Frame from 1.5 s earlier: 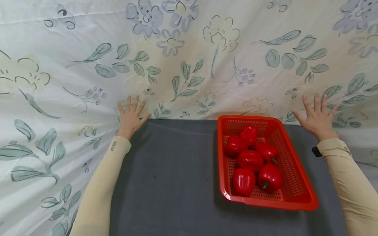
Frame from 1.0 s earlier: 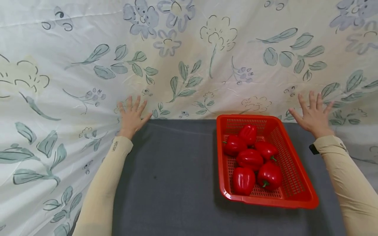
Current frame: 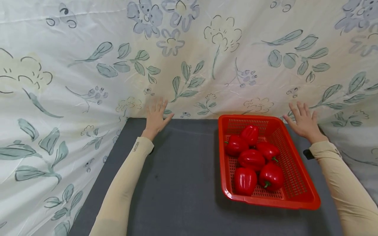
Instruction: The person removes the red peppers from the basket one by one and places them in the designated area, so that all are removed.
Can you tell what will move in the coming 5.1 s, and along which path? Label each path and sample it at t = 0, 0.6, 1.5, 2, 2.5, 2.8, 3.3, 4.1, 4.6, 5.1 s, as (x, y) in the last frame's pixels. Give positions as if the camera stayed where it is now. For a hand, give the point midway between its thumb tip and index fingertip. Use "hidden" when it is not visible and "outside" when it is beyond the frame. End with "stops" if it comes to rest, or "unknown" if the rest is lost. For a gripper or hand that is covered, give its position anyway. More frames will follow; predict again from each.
red bell pepper: (236, 145) (236, 145) (236, 145) (236, 145) (236, 145) (237, 145) (237, 146) (237, 144) (239, 141) (242, 137)
left hand: (171, 107) (197, 110) (231, 123) (238, 132) (241, 139) (240, 142) (238, 145) (238, 144) (240, 141) (240, 138)

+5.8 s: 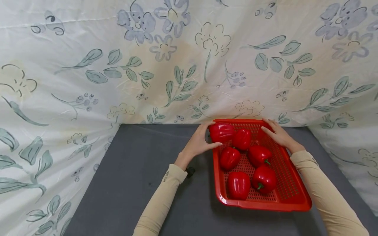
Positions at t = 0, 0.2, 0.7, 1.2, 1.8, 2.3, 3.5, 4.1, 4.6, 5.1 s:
red bell pepper: (221, 132) (216, 131) (206, 133) (197, 136) (184, 138) (173, 140) (157, 146) stops
left hand: (220, 133) (215, 132) (204, 135) (195, 138) (183, 139) (171, 140) (155, 145) (157, 142) (163, 135) (176, 132)

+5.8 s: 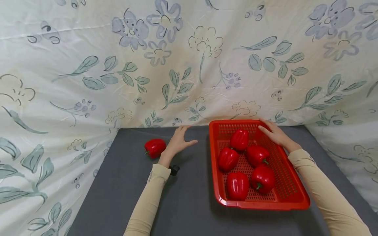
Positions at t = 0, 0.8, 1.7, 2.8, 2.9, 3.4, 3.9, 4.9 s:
red bell pepper: (228, 159) (228, 159) (228, 159) (229, 158) (230, 157) (233, 152) (231, 145) (215, 138)
left hand: (196, 134) (222, 137) (236, 154) (234, 158) (234, 157) (237, 152) (234, 145) (216, 137)

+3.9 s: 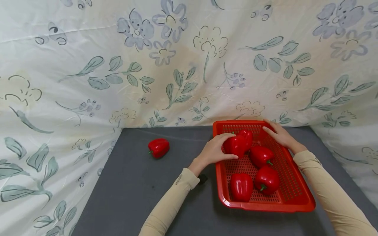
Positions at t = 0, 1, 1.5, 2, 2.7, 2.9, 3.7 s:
red bell pepper: (235, 146) (219, 138) (210, 137) (203, 138) (190, 142) (186, 142) (176, 145)
left hand: (238, 146) (221, 138) (212, 136) (204, 138) (192, 141) (188, 141) (179, 145)

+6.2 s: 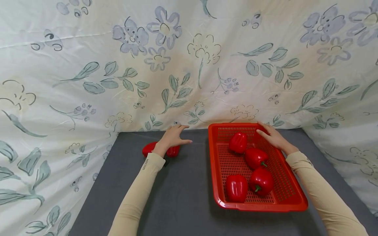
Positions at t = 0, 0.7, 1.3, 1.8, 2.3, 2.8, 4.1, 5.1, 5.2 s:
left hand: (191, 134) (207, 132) (221, 131) (234, 131) (245, 134) (247, 140) (245, 144) (244, 139) (244, 139)

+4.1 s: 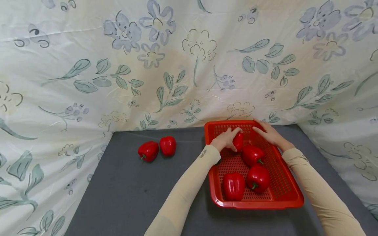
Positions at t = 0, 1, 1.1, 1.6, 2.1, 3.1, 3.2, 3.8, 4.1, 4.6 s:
red bell pepper: (236, 141) (236, 137) (236, 137) (233, 135) (228, 134) (215, 127) (213, 126) (201, 127) (196, 129) (190, 135)
left hand: (241, 142) (241, 137) (241, 137) (237, 136) (232, 134) (218, 128) (216, 128) (203, 128) (198, 130) (192, 136)

